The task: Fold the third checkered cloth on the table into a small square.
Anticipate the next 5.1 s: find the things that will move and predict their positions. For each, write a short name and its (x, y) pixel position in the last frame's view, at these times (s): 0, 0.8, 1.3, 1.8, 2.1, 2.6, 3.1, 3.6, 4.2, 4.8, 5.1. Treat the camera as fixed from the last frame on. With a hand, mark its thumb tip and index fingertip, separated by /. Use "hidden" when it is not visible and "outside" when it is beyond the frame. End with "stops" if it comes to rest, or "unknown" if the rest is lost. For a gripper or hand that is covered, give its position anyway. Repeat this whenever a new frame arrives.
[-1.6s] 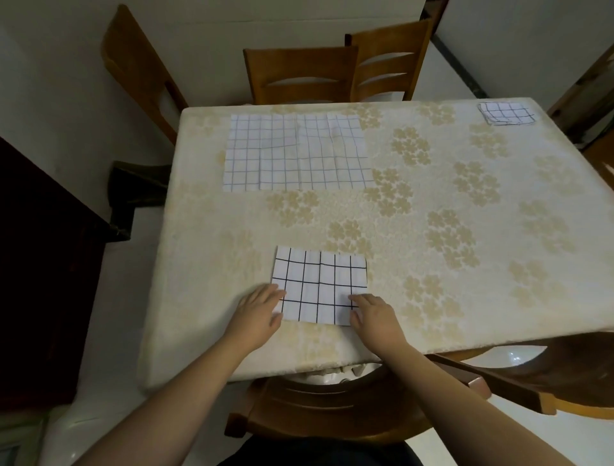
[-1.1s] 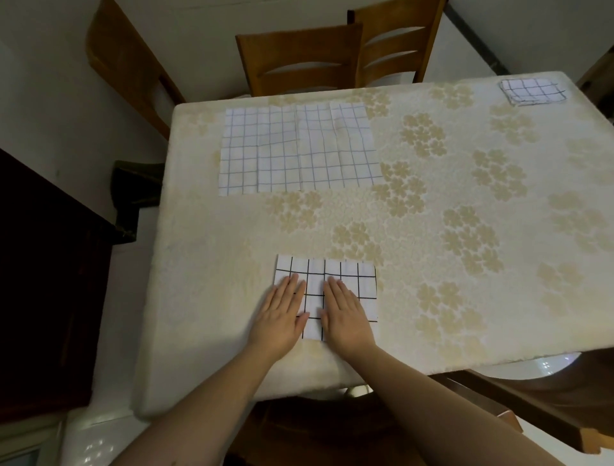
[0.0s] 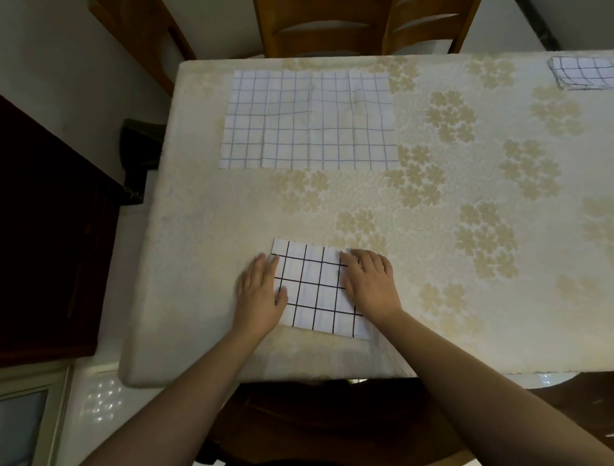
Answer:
white cloth with black checks: (319, 288) (326, 288) (342, 300) (343, 296) (342, 290) (347, 278) (344, 305) (343, 310) stops
left hand: (283, 285)/(274, 258) (289, 311)/(290, 291) (296, 293)/(291, 305) (299, 295)/(301, 294) (296, 278)/(298, 276) (298, 283)/(302, 287) (301, 320)/(293, 317) (304, 307)/(302, 314) (304, 312)/(301, 315) (302, 313)/(298, 315) (301, 312)/(301, 311)
right hand: (347, 272)/(347, 256) (340, 252)/(357, 253) (376, 288)/(383, 297) (378, 285)/(381, 299) (386, 276)/(386, 284) (394, 292)/(389, 301) (390, 332)/(391, 351) (396, 320)/(398, 320) (317, 322)/(319, 295) (367, 309)/(377, 279) (373, 302)/(384, 273)

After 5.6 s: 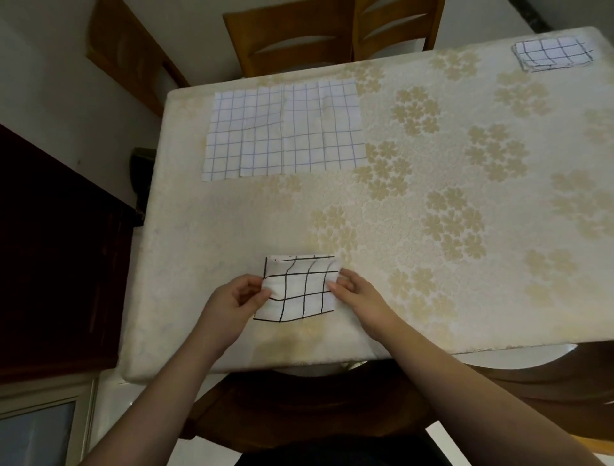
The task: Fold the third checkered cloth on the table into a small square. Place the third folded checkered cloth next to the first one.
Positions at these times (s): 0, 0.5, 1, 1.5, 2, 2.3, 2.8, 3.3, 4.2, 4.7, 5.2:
white cloth with black checks: (298, 287) (290, 313) (274, 410) outside outside outside outside outside outside outside outside
left hand: (267, 293)/(271, 289) (241, 319)/(247, 310) (217, 383)/(226, 376) outside outside outside outside outside outside outside outside
right hand: (325, 283)/(336, 271) (323, 302)/(317, 296) (317, 413)/(309, 404) outside outside outside outside outside outside outside outside

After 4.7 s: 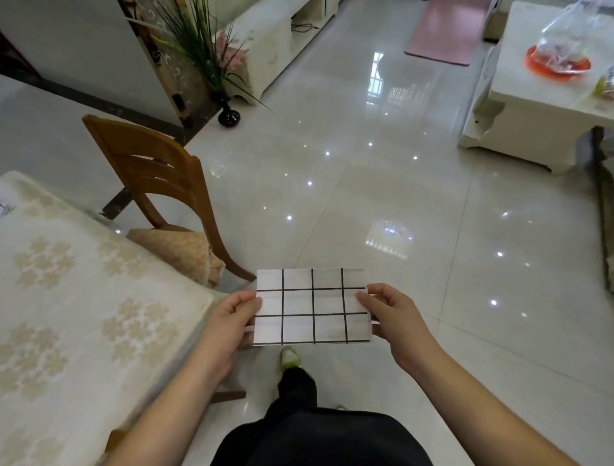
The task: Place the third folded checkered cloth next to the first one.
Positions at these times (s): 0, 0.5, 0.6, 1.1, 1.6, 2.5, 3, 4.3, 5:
white cloth with black checks: (313, 306) (278, 204) (271, 190) (266, 127) (248, 87) (169, 54) (131, 40) outside outside
left hand: (260, 303)/(266, 299) (234, 206)/(237, 203) (228, 192)/(231, 189) (229, 132)/(232, 130) (215, 97)/(217, 95) (145, 67)/(147, 66) (112, 51)/(116, 53) outside outside
right hand: (358, 294)/(357, 295) (312, 190)/(310, 189) (304, 176)/(302, 175) (293, 113)/(292, 113) (269, 71)/(269, 73) (184, 40)/(183, 42) (137, 26)/(138, 29) outside outside

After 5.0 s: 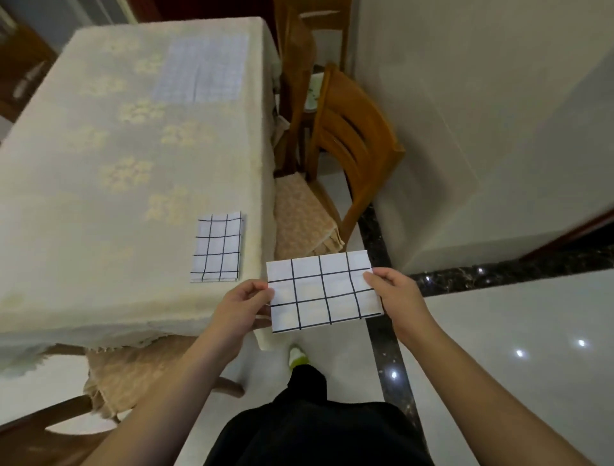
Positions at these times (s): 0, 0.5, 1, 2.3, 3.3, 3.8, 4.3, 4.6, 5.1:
white cloth with black checks: (323, 290) (263, 231) (235, 225) (221, 247) (221, 249) (219, 248) (218, 243) stops
left hand: (271, 291)/(275, 292) (218, 239)/(221, 241) (206, 249)/(206, 250) (206, 277)/(205, 281) (231, 255)/(194, 274) (233, 257)/(181, 271) (192, 266)/(171, 285) (194, 295)/(157, 317) outside
right hand: (366, 272)/(364, 270) (292, 207)/(292, 206) (246, 193)/(248, 194) (214, 217)/(217, 217) (224, 242)/(203, 232) (222, 237)/(196, 226) (206, 236)/(197, 240) (186, 278)/(166, 284) outside

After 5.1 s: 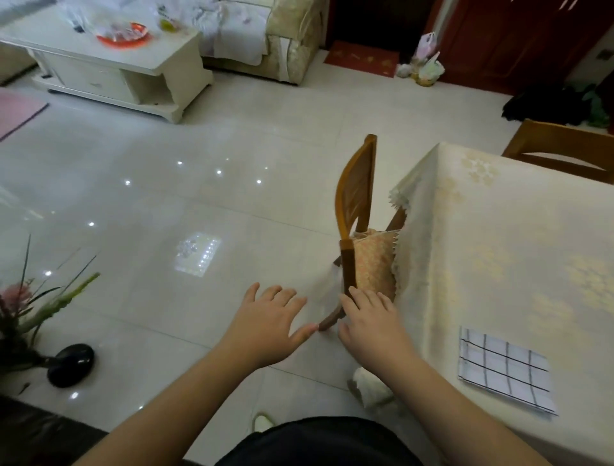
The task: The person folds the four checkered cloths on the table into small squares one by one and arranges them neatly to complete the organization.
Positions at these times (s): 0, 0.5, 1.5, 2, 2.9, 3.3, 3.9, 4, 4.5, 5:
left hand: (318, 321)/(309, 290) (253, 268)/(255, 250) (259, 144)/(257, 159) (249, 84)/(263, 104) (341, 64)/(337, 73) (367, 51)/(366, 58) (409, 39)/(410, 46) (421, 42)/(422, 47) (496, 36)/(496, 43) (541, 43)/(543, 49)
right hand: (339, 314)/(338, 290) (279, 277)/(278, 252) (280, 160)/(282, 148) (276, 113)/(282, 105) (349, 93)/(357, 86) (375, 75)/(382, 69) (416, 45)/(421, 57) (427, 46)/(432, 59) (497, 49)/(497, 63) (544, 50)/(553, 58)

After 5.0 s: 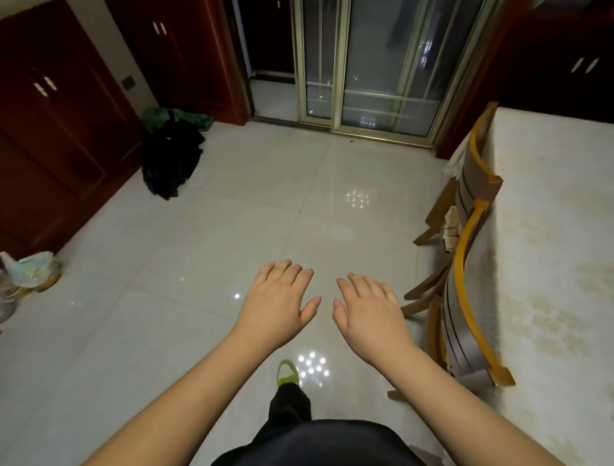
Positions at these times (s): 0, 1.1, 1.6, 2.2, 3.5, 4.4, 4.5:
left hand: (316, 295)/(304, 277) (351, 155)/(346, 153) (376, 121)/(370, 124) (382, 79)/(379, 84) (498, 52)/(500, 61) (547, 49)/(563, 51) (554, 49)/(571, 50)
right hand: (336, 297)/(340, 274) (367, 157)/(372, 164) (394, 125)/(397, 135) (392, 85)/(398, 94) (499, 63)/(504, 75) (545, 54)/(546, 70) (553, 54)/(553, 71)

